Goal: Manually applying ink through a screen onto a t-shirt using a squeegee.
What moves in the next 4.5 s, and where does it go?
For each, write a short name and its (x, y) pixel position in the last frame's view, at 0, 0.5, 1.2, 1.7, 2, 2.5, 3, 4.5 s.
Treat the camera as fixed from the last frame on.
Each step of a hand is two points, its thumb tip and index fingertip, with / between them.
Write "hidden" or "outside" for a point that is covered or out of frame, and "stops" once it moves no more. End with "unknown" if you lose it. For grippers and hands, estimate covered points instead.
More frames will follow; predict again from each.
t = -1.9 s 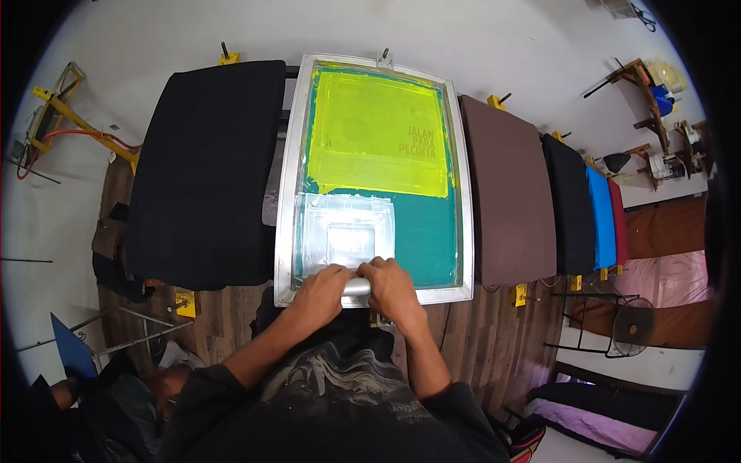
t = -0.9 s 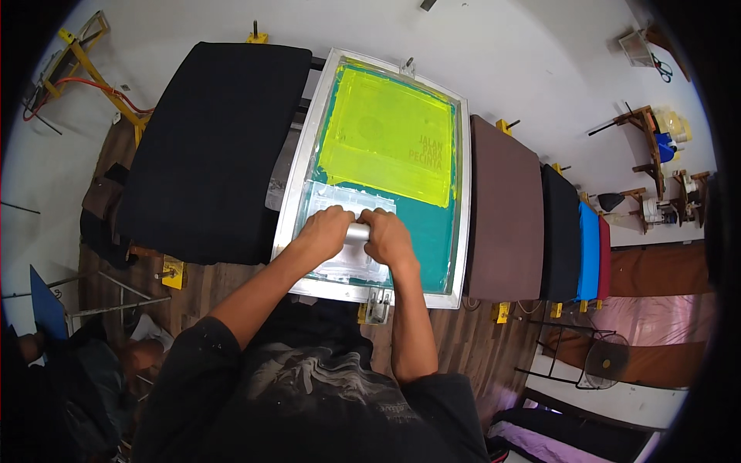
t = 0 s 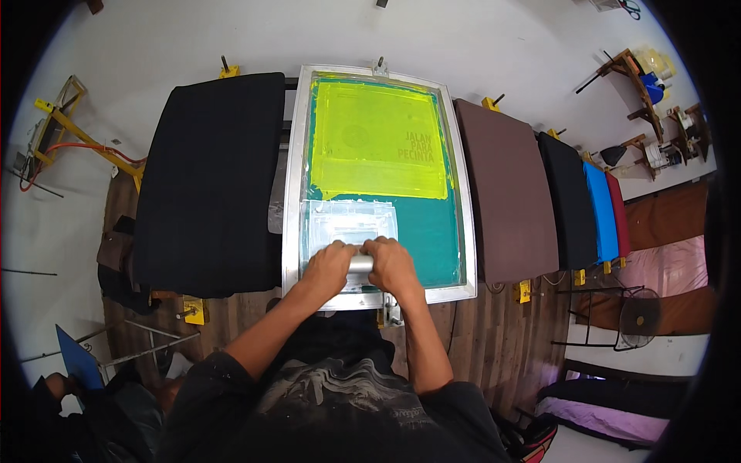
aluminium-handled squeegee: (360, 263) (353, 237) (354, 283) (356, 280) (354, 284) (356, 286) (357, 280) (354, 264)
left hand: (342, 264)/(352, 254) (334, 246)/(348, 236) (333, 288)/(349, 271) (346, 298)/(347, 271) (343, 302)/(345, 275) (345, 302)/(348, 275) (337, 291)/(346, 272) (338, 270)/(351, 256)
right hand: (376, 269)/(365, 253) (370, 245)/(361, 234) (372, 296)/(362, 272) (391, 312)/(393, 309) (389, 315)/(395, 311) (388, 316)/(403, 319) (392, 315)/(401, 319) (370, 272)/(363, 255)

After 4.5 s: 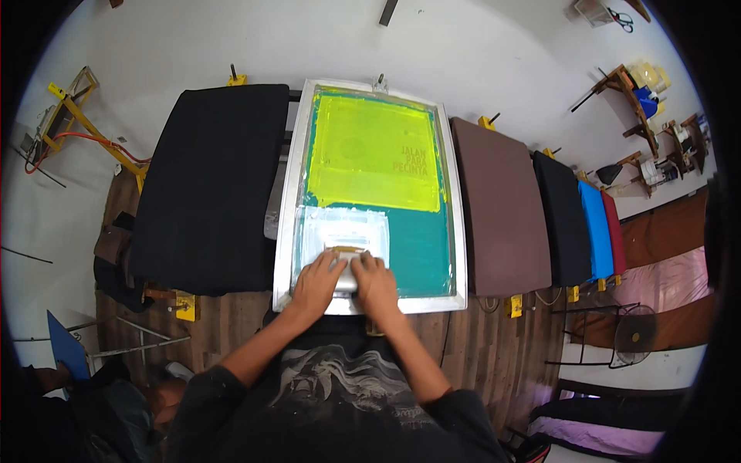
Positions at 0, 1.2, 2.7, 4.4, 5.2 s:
aluminium-handled squeegee: (346, 271) (350, 256) (345, 249) (345, 305) (349, 249)
left hand: (330, 275)/(343, 262) (335, 251)/(346, 244) (325, 251)/(342, 240) (325, 316)/(342, 294) (330, 248)/(344, 239)
right hand: (362, 280)/(356, 262) (367, 259)/(356, 244) (365, 253)/(355, 238) (363, 310)/(353, 291) (368, 253)/(357, 240)

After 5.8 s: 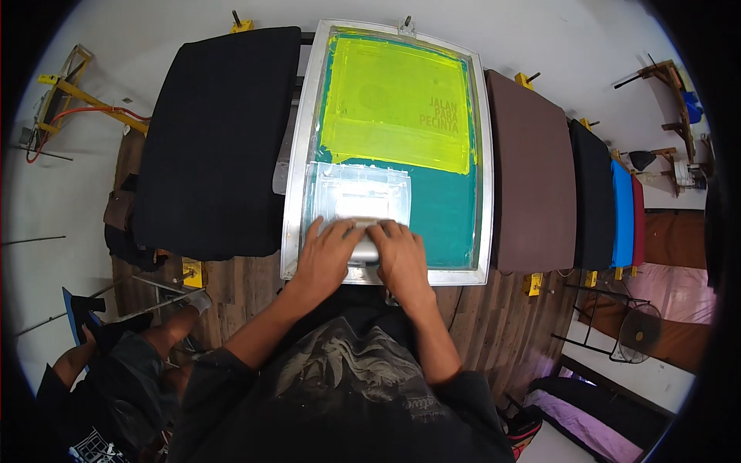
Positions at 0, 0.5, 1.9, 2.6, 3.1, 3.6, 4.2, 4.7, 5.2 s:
aluminium-handled squeegee: (364, 243) (361, 231) (366, 211) (360, 259) (361, 258) (365, 203) (364, 260) stops
left hand: (336, 251)/(360, 228) (337, 236)/(358, 216) (345, 213)/(358, 203) (339, 262)/(357, 244) (340, 258)/(354, 244) (343, 207)/(359, 197) (341, 267)/(358, 249) (340, 278)/(355, 249) (338, 280)/(354, 251)
right hand: (384, 252)/(373, 233) (377, 235)/(368, 221) (386, 215)/(376, 200) (382, 265)/(368, 245) (378, 261)/(370, 247) (382, 210)/(373, 196) (382, 276)/(374, 249) (402, 299)/(419, 290) (394, 295)/(403, 299)

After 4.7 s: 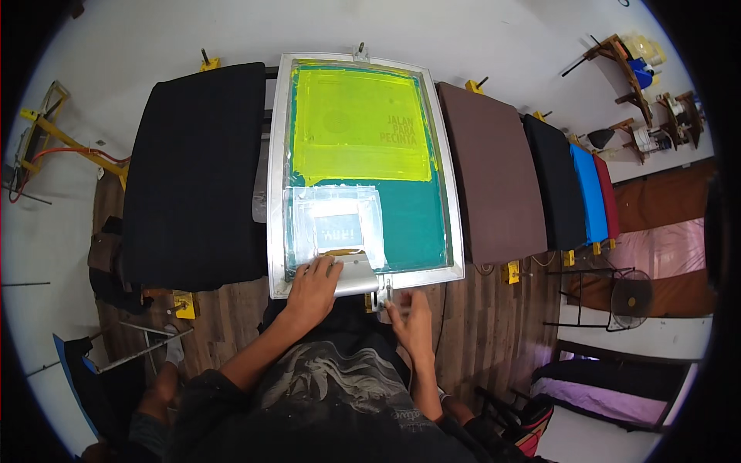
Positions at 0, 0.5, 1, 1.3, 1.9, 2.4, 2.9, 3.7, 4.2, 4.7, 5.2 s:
aluminium-handled squeegee: (350, 274) (347, 273) (351, 270) (346, 267) (338, 218) (341, 213) (349, 274) (345, 278) (340, 213) (340, 226) (342, 259)
left hand: (328, 293)/(339, 262) (326, 294)/(338, 263) (326, 284)/(340, 259) (325, 274)/(337, 257) (323, 225)/(337, 216) (324, 220)/(335, 210) (328, 279)/(344, 258) (325, 289)/(341, 269) (317, 223)/(329, 212) (321, 230)/(333, 218) (324, 267)/(336, 255)
right hand: (390, 304)/(404, 293) (381, 303)/(391, 306) (389, 304)/(392, 305) (360, 282)/(361, 254) (355, 227)/(351, 217) (358, 222)/(351, 211) (367, 280)/(355, 258) (364, 289)/(352, 267) (359, 220)/(348, 209) (357, 227)/(348, 215) (361, 265)/(350, 250)

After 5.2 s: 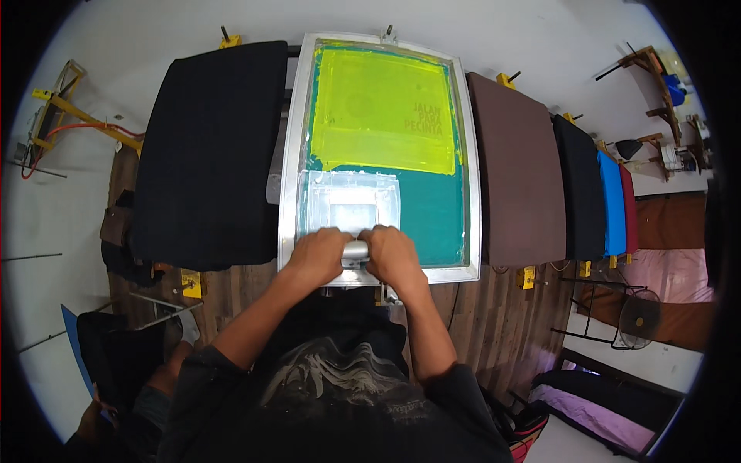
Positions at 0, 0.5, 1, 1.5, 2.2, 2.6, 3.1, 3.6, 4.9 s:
aluminium-handled squeegee: (354, 250) (353, 264) (355, 191) (355, 250) (353, 269) (354, 269) (349, 267) (351, 264) (187, 252)
aluminium-framed green and yellow printing screen: (383, 157) (383, 157) (383, 157) (383, 157) (383, 157) (384, 160) (376, 158) (383, 145) (235, 141)
left hand: (335, 257)/(348, 244) (331, 267)/(347, 250) (336, 198)/(346, 191) (336, 251)/(351, 236) (346, 297)/(349, 258) (298, 236)/(278, 220) (269, 221)/(275, 228) (255, 216)/(267, 222) (128, 212)/(147, 224)
right hand: (374, 257)/(363, 241) (369, 268)/(362, 252) (373, 199)/(360, 185) (372, 250)/(364, 238) (366, 298)/(364, 260) (471, 248)/(483, 240) (479, 232)/(470, 244) (495, 231)/(476, 251) (338, 211)/(333, 233)

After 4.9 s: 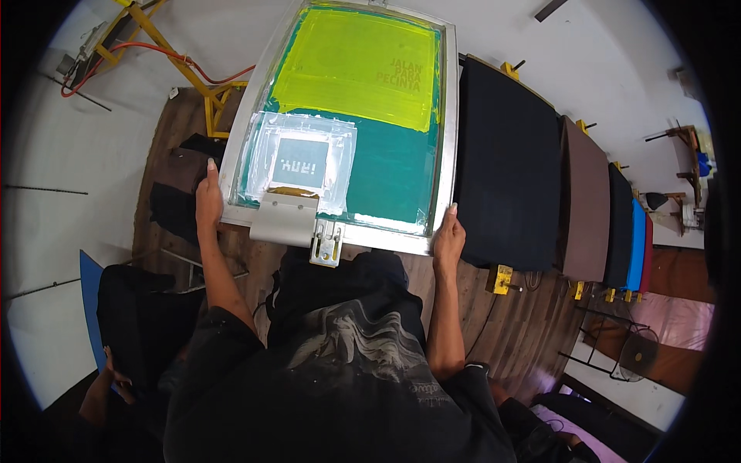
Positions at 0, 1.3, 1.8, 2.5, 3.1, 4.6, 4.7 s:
aluminium-handled squeegee: (285, 218) (276, 220) (277, 220) (272, 216) (272, 215) (260, 191) (287, 154)
aluminium-framed green and yellow printing screen: (347, 116) (342, 121) (331, 124) stops
left hand: (212, 161)/(224, 180) (232, 168)/(225, 156) (410, 294)/(422, 284) (255, 227)/(274, 199) (254, 223)/(264, 210) (244, 199)/(262, 181) (271, 162)/(286, 149)
right hand: (451, 206)/(436, 225) (408, 222)/(424, 210) (282, 231)/(269, 202) (289, 228)/(287, 204) (285, 227)/(284, 210) (283, 197)/(276, 186) (310, 164)/(301, 153)

